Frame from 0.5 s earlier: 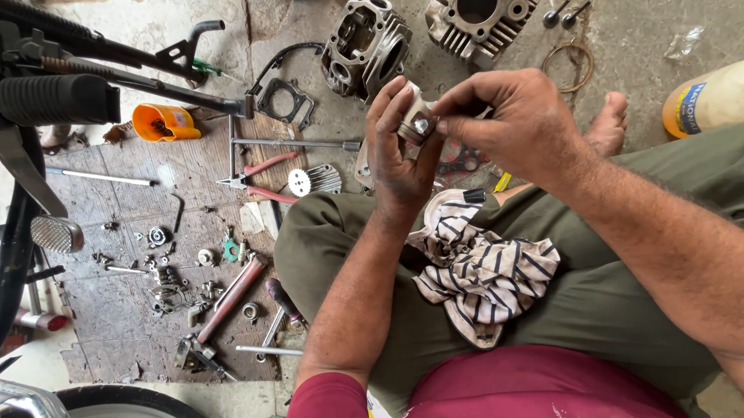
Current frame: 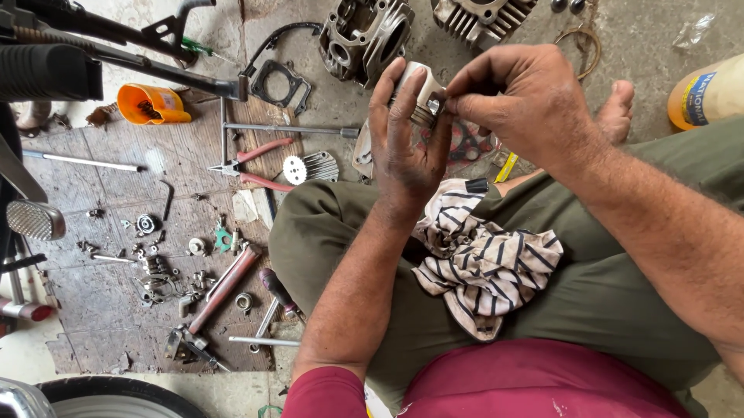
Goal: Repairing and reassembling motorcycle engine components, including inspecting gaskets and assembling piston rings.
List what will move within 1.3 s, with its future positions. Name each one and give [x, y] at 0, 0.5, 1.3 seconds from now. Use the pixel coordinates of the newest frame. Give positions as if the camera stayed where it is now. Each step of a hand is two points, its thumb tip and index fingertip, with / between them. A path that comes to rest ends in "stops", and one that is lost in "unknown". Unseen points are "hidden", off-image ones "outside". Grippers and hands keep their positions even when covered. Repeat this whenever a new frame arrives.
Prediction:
silver metal piston: [421, 95] [424, 96] [434, 103]
left hand: [451, 109]/[420, 73] [448, 114]/[414, 77] [442, 125]/[406, 73]
right hand: [454, 103]/[454, 94] [449, 105]/[470, 90] [455, 106]/[471, 96]

